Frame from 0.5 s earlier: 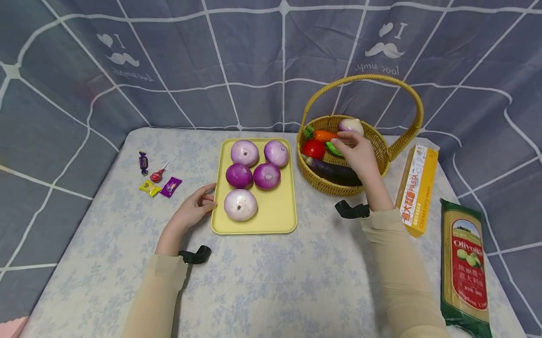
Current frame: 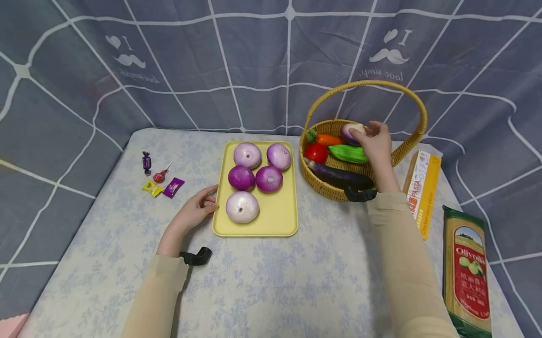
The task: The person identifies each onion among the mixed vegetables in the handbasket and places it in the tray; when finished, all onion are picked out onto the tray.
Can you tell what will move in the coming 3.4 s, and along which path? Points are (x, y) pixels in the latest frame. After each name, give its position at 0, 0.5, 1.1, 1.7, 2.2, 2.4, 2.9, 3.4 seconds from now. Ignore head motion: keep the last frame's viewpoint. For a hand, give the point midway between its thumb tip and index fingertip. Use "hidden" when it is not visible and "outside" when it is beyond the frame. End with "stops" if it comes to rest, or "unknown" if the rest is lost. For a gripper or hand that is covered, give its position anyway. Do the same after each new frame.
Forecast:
white and purple peeled onion: (353, 132) (353, 133) (353, 133) (349, 130) (331, 156) (304, 180) (277, 204) (277, 205)
right hand: (359, 125) (358, 122) (355, 129) (353, 126) (334, 155) (308, 178) (276, 203) (275, 205)

